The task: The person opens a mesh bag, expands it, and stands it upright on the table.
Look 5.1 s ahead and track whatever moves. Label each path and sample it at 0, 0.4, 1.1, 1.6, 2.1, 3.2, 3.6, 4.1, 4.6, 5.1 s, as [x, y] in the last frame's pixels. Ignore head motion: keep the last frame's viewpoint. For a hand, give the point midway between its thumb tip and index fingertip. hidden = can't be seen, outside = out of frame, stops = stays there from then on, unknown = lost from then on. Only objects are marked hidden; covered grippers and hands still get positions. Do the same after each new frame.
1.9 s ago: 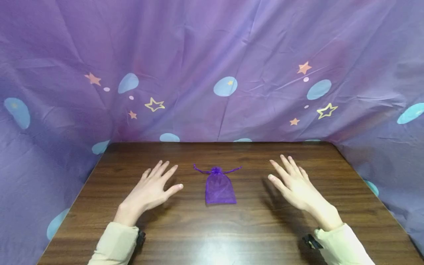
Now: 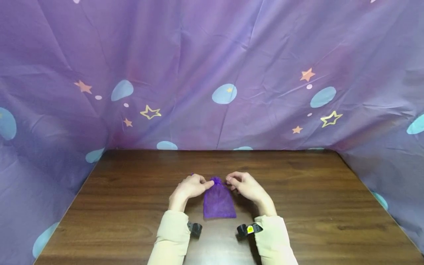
purple mesh drawstring bag: [219, 200] [216, 204] [221, 185] [216, 183] [219, 180] [225, 178] [225, 175] [222, 172] [221, 174] [223, 176]
left hand: [217, 183] [221, 185] [222, 169] [219, 168] [221, 167] [225, 166] [224, 164] [224, 162] [219, 159] [220, 159]
right hand: [233, 178] [227, 181] [230, 170] [230, 168] [233, 167] [235, 165] [236, 164] [239, 161] [239, 158] [241, 158]

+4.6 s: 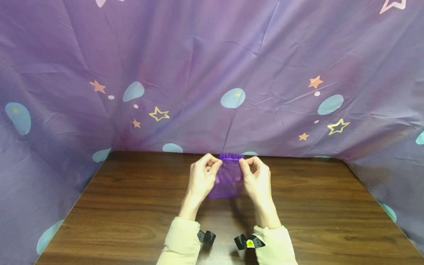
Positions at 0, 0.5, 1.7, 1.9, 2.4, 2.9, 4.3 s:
purple mesh drawstring bag: [228, 177] [230, 179] [228, 183] [230, 184] [230, 187] [228, 189] [232, 198]
left hand: [226, 162] [227, 162] [228, 163] [228, 163] [226, 164] [226, 169] [233, 175]
right hand: [246, 161] [248, 161] [244, 163] [245, 163] [246, 163] [240, 162] [243, 174]

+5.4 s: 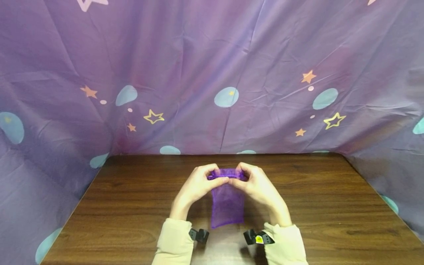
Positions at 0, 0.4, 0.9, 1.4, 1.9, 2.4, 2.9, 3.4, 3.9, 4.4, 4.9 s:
purple mesh drawstring bag: [228, 198] [227, 197] [226, 197] [225, 198] [229, 192] [230, 186] [227, 183] [229, 181] [226, 179] [223, 174] [228, 163]
left hand: [229, 178] [227, 178] [226, 178] [225, 178] [225, 164] [224, 173] [222, 171] [226, 177] [226, 178] [223, 172] [226, 178]
right hand: [238, 179] [239, 179] [240, 180] [240, 180] [240, 169] [241, 163] [243, 175] [245, 172] [241, 172] [238, 178] [241, 170]

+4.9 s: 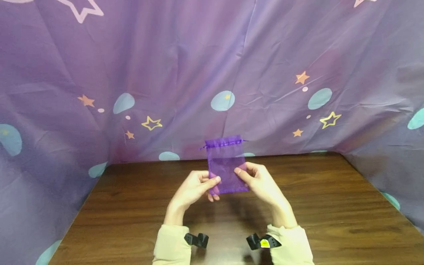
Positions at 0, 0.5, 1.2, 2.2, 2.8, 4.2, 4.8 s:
purple mesh drawstring bag: [227, 166] [224, 163] [227, 174] [220, 180] [228, 185] [225, 189] [226, 188]
left hand: [226, 180] [224, 176] [225, 176] [230, 175] [236, 175] [231, 170] [232, 174]
right hand: [240, 172] [243, 180] [244, 172] [229, 181] [233, 180] [236, 176] [235, 174]

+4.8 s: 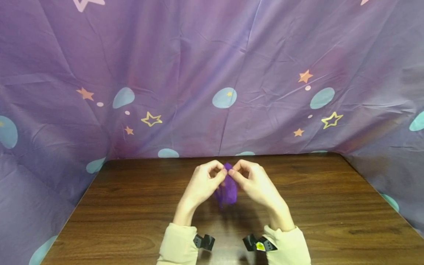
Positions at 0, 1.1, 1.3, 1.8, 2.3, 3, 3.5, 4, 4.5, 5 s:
purple mesh drawstring bag: [227, 186] [227, 183] [228, 182] [229, 181] [226, 179] [230, 178] [229, 177] [228, 172] stops

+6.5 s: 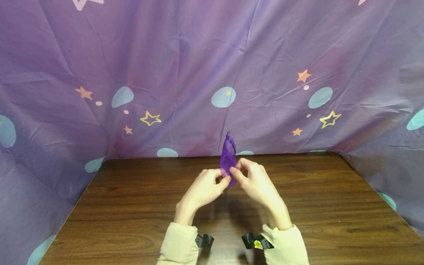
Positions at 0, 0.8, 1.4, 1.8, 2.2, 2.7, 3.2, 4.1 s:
left hand: [234, 180] [235, 179] [235, 176] [230, 177] [228, 174] [236, 175] [229, 170] [233, 173]

